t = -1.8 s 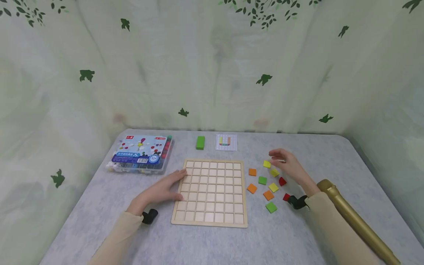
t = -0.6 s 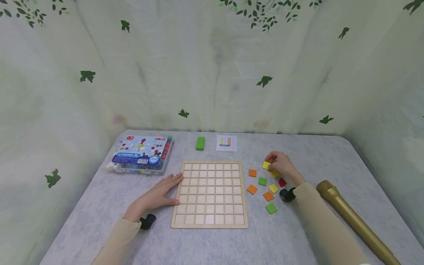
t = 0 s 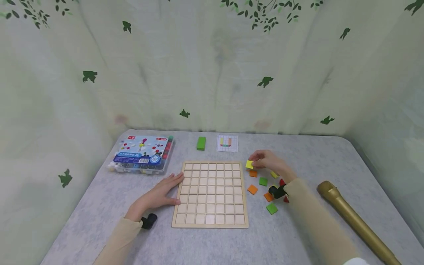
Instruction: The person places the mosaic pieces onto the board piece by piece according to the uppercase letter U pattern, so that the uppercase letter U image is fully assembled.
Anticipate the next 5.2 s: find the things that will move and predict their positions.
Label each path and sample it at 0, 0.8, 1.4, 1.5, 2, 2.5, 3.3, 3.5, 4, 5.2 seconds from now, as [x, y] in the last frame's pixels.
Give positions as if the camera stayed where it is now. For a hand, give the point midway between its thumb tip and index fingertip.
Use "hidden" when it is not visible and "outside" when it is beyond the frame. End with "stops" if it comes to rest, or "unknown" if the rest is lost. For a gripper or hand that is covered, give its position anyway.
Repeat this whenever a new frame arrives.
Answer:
yellow square tile: [250, 165] [207, 170] [195, 173] stops
yellow square tile: [274, 175] [274, 175] [274, 175] [274, 175] [274, 175] [274, 175] [274, 175] [275, 174] [275, 174] [224, 173]
right hand: [244, 162] [202, 167] [190, 170] [190, 170] [193, 169] [223, 163] [268, 168] [267, 170] [266, 172] [216, 170]

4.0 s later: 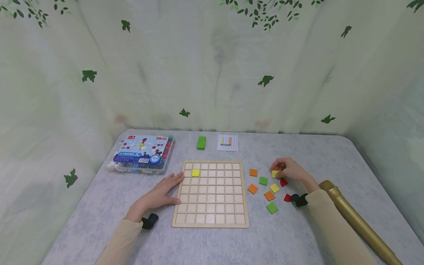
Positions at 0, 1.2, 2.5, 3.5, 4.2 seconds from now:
yellow square tile: [275, 174] [224, 172] [195, 180] stops
right hand: [267, 171] [217, 169] [190, 177] [241, 167] [268, 181]

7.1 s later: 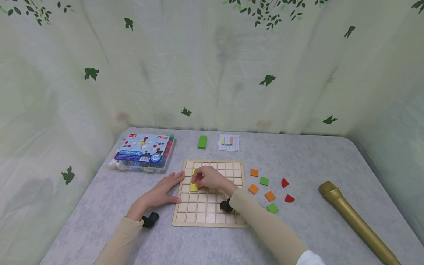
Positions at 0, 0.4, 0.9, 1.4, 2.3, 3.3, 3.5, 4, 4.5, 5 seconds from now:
red quarter-circle tile: [285, 183] [285, 183] [285, 183] [285, 183] [284, 183] [263, 179] [249, 181] [216, 187] [197, 193] [194, 196]
right hand: [189, 184] [191, 184] [215, 172] [257, 170] [275, 181] [256, 177] [241, 177] [210, 183] [192, 189] [188, 192]

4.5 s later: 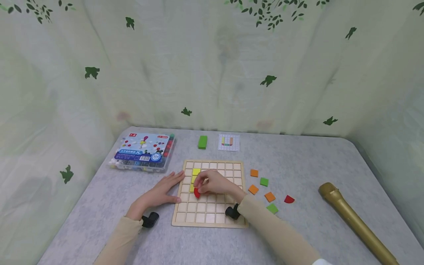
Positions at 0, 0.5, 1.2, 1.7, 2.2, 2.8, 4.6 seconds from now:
right hand: [191, 189] [188, 192] [199, 186] [223, 180] [203, 196] [195, 197] [257, 181]

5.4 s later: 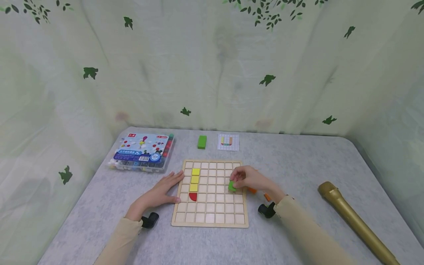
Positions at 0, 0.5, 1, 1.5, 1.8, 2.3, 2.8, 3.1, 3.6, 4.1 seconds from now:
green square tile: [232, 187] [204, 195] stops
right hand: [226, 183] [199, 193] [197, 194] [215, 184] [236, 181] [255, 188] [262, 203] [264, 206] [263, 208] [257, 205]

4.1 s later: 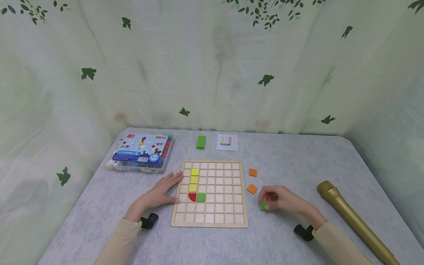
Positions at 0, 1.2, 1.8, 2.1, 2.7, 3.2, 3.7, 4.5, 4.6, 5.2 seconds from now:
red quarter-circle tile: [288, 198] [288, 198] [288, 198] [288, 198] [288, 198] [288, 198] [287, 198] [269, 193] [264, 192] [234, 191]
green square tile: [264, 206] [213, 196] stops
right hand: [256, 205] [206, 193] [204, 194] [208, 190] [249, 182] [271, 189] [279, 196] [263, 192] [258, 191] [227, 190]

